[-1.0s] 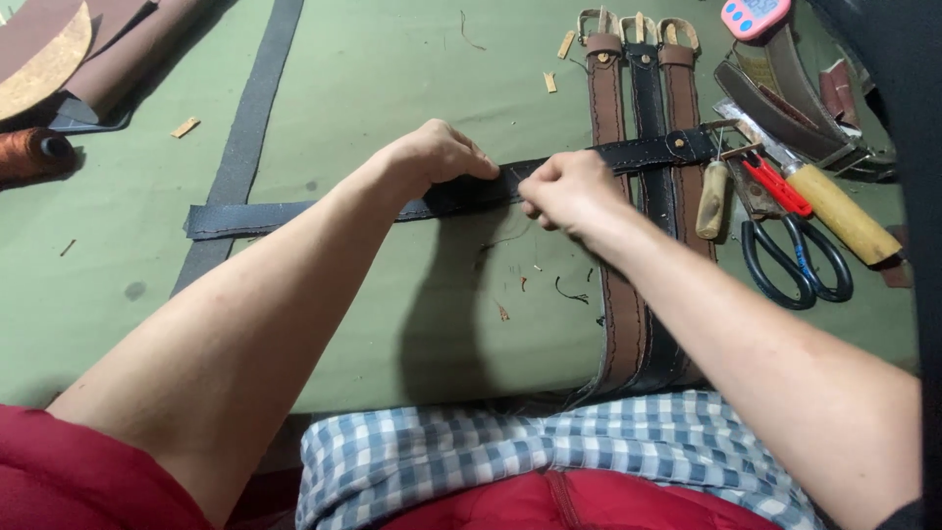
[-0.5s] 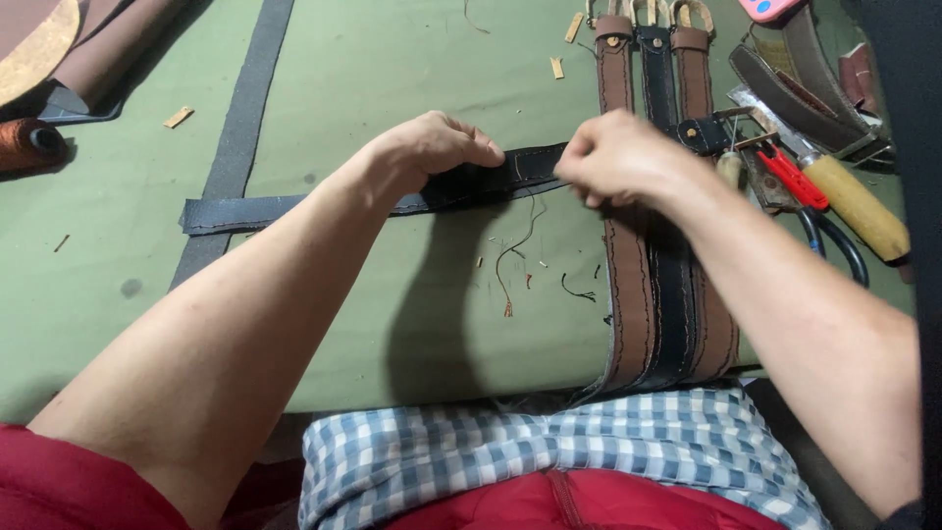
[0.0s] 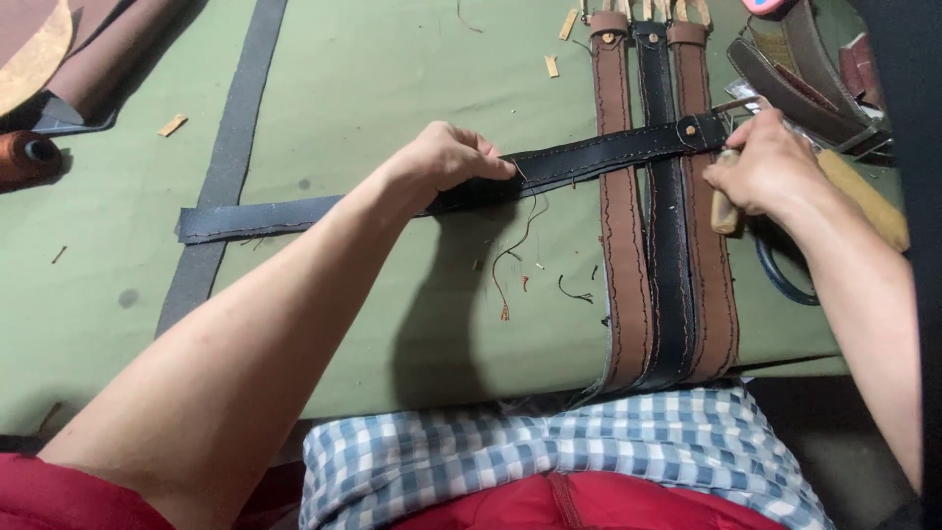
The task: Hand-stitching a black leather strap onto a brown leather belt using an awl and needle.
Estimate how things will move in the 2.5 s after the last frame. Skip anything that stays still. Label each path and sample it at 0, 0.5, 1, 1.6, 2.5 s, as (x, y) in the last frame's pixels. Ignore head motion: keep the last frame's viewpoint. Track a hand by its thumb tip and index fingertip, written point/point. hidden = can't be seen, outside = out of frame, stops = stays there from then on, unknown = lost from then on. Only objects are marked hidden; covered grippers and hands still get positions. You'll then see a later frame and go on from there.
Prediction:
wooden-handled awl: (724, 200) (582, 199) (552, 222) stops
left hand: (518, 172)/(495, 170) (504, 170)/(496, 164) (501, 167)/(496, 162) stops
right hand: (712, 173)/(733, 150) (547, 151)/(549, 130) (516, 184)/(525, 149) (517, 183)/(524, 152) (514, 175)/(525, 145)

